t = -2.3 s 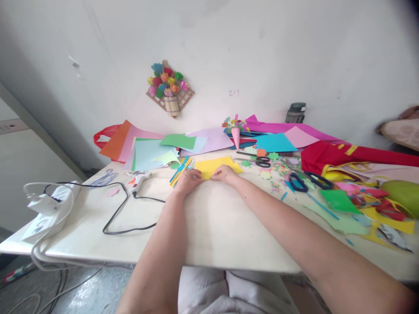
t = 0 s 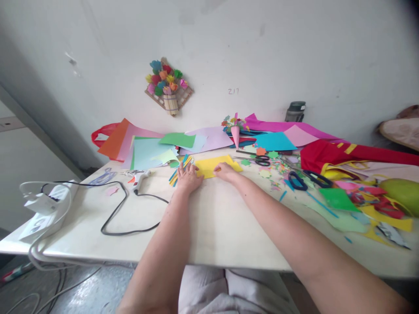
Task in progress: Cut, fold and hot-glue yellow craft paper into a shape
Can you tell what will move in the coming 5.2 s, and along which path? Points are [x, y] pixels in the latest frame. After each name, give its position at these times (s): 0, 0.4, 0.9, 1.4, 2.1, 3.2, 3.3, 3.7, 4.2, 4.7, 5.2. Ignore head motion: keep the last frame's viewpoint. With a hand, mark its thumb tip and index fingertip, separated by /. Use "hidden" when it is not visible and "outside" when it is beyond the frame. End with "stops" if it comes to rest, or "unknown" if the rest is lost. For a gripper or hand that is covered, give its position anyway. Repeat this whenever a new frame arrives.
left hand: [202, 176]/[198, 171] [202, 176]/[198, 169] [208, 175]/[202, 168] [211, 175]/[205, 167] [212, 173]/[207, 166] [220, 175]/[218, 173] [221, 175]/[217, 174] [222, 177]/[218, 171] [224, 177]/[218, 170] [221, 177]/[216, 169] [221, 177]/[214, 170]
right hand: [214, 173]/[214, 172] [212, 175]/[214, 172] [216, 174]/[215, 172] [216, 174]/[217, 170] [218, 171]/[218, 163] [219, 170]/[219, 162] [219, 170]/[220, 162] [225, 169]/[226, 160] [223, 172]/[218, 167] [219, 174]/[216, 167] [221, 174]/[225, 164]

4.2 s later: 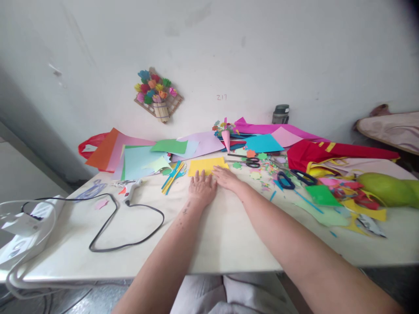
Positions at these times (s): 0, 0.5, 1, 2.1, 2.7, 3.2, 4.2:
left hand: [216, 181]/[211, 175] [213, 182]/[208, 174] [213, 182]/[207, 174] [213, 182]/[204, 174] [213, 182]/[205, 174] [203, 181]/[204, 180] [205, 179]/[205, 178]
right hand: [216, 176]/[210, 171] [212, 178]/[209, 172] [214, 178]/[217, 168] [218, 177]/[217, 170] [214, 180]/[212, 174] [217, 178]/[216, 180] [216, 176]/[215, 178]

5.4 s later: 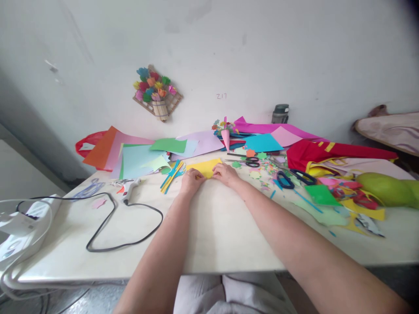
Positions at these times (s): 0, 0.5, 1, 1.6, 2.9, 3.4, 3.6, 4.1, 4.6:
left hand: [205, 178]/[203, 178] [203, 178]/[201, 179] [202, 178]/[201, 180] [208, 180]/[211, 177] [194, 173]/[195, 174] [191, 178]/[189, 180] stops
right hand: [213, 175]/[214, 176] [212, 176]/[215, 177] [212, 176]/[216, 176] [212, 177]/[216, 176] [208, 175]/[206, 174] [205, 178]/[205, 177] [204, 178]/[205, 177] [201, 178]/[205, 178] [199, 179]/[205, 178]

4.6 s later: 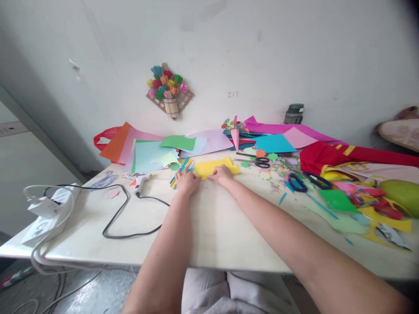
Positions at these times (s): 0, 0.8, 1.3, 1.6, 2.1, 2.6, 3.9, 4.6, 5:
left hand: [200, 178]/[197, 180] [198, 177]/[194, 172] [210, 176]/[202, 168] [201, 178]/[197, 169] [204, 173]/[203, 164] [218, 178]/[215, 173] [227, 179]/[226, 173] [222, 179]/[220, 167] [224, 180]/[224, 171]
right hand: [207, 176]/[213, 176] [213, 177]/[215, 175] [213, 176]/[215, 175] [213, 176]/[216, 175] [214, 175]/[215, 174] [224, 163]/[223, 164] [230, 172]/[234, 172] [227, 172]/[228, 173] [227, 170]/[229, 172]

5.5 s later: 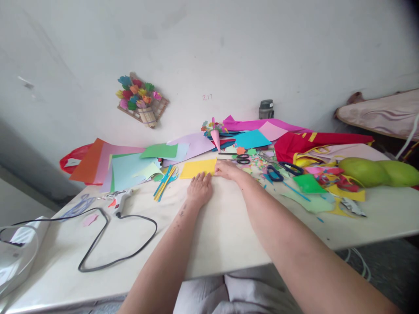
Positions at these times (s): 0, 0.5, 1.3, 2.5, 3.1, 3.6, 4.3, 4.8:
yellow craft paper sheet: [199, 168] [200, 169] [201, 168] [201, 168] [200, 168] [201, 166] [210, 161] [214, 170]
left hand: [209, 183]/[210, 174] [212, 182]/[213, 175] [217, 183]/[216, 175] [219, 183]/[216, 175] [215, 181]/[214, 173] [202, 171]/[204, 174] stops

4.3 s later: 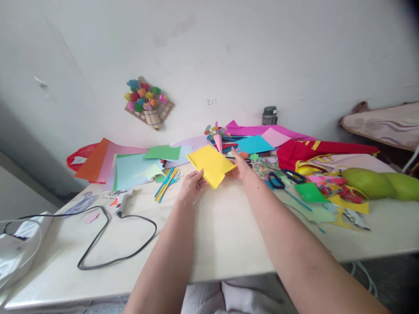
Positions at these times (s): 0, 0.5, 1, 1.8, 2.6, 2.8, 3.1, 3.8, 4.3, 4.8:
yellow craft paper sheet: [211, 165] [216, 174] [215, 175] [214, 176] [213, 174] [214, 172] [212, 170] [204, 173] [200, 166] [143, 158]
left hand: [204, 171]/[202, 176] [204, 174]/[203, 178] [202, 173]/[201, 177] [201, 173]/[200, 178] [202, 174]/[200, 177] [202, 176]/[199, 179] [201, 174]/[197, 177] [195, 173]/[192, 174] [191, 168]/[191, 168] [130, 164]/[132, 163]
right hand: [233, 149]/[222, 162] [219, 166]/[216, 165] [218, 168]/[214, 166] [218, 169]/[214, 165] [217, 168]/[215, 166] [218, 166]/[216, 164] [225, 155]/[220, 161] [237, 168]/[236, 165] [230, 163]/[229, 164] [183, 186]/[181, 187]

